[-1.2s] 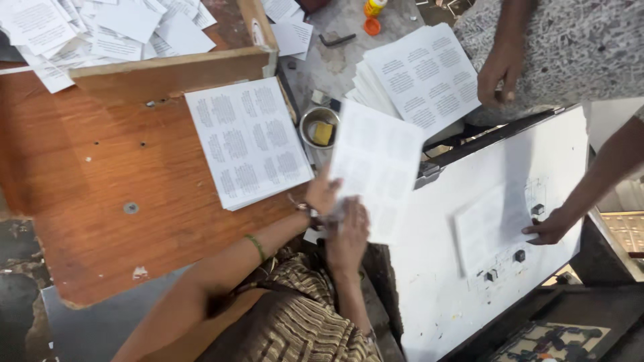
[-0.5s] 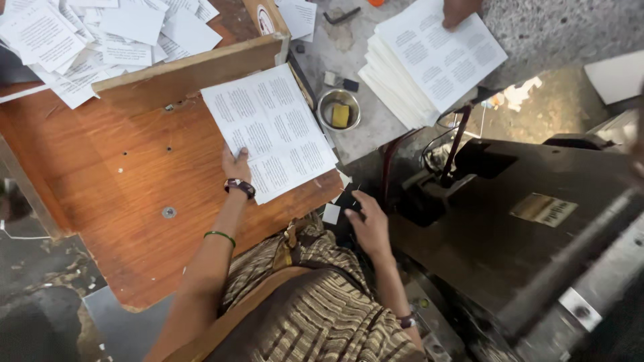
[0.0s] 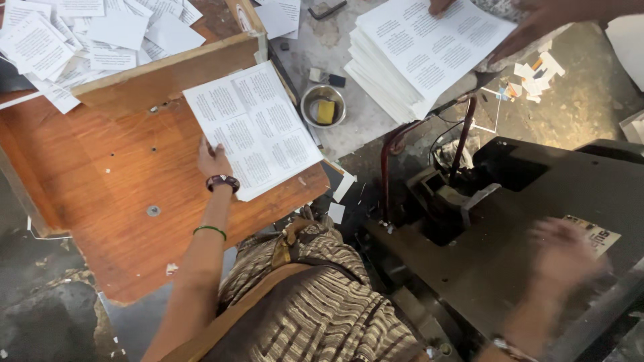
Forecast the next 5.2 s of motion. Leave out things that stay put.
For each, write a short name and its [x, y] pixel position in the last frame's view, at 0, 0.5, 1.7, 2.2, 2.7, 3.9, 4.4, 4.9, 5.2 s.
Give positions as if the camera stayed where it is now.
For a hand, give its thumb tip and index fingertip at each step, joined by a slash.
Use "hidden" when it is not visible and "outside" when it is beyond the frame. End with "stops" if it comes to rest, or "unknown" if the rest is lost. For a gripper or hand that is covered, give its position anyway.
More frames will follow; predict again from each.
printed paper sheet: hidden hidden [426, 36] hidden hidden hidden hidden hidden [475, 234]
left hand: [220, 141]/[202, 127] [238, 147]/[231, 135] [229, 137]/[218, 122] [222, 143]/[210, 129] [302, 163]/[299, 151] [230, 141]/[210, 119] [233, 153]/[209, 148] [257, 164]/[244, 152] [322, 169]/[320, 156]

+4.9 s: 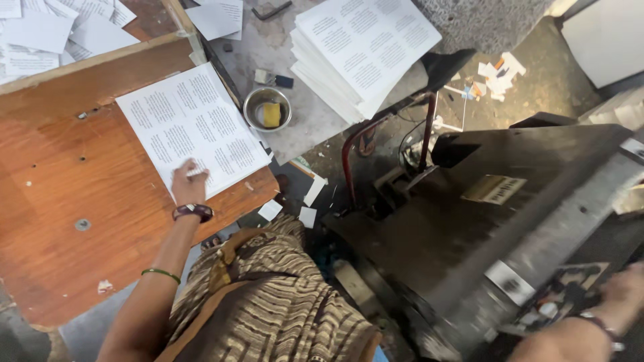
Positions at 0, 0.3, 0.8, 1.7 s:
printed paper sheet: hidden [436, 232] [294, 136] [189, 132]
left hand: [207, 171]/[192, 159] [275, 172]/[273, 160] [271, 144]/[269, 122] [181, 171]/[162, 153]
right hand: [620, 263]/[639, 266] [465, 212]/[486, 196] [271, 182]/[293, 159] [229, 179]/[238, 156]

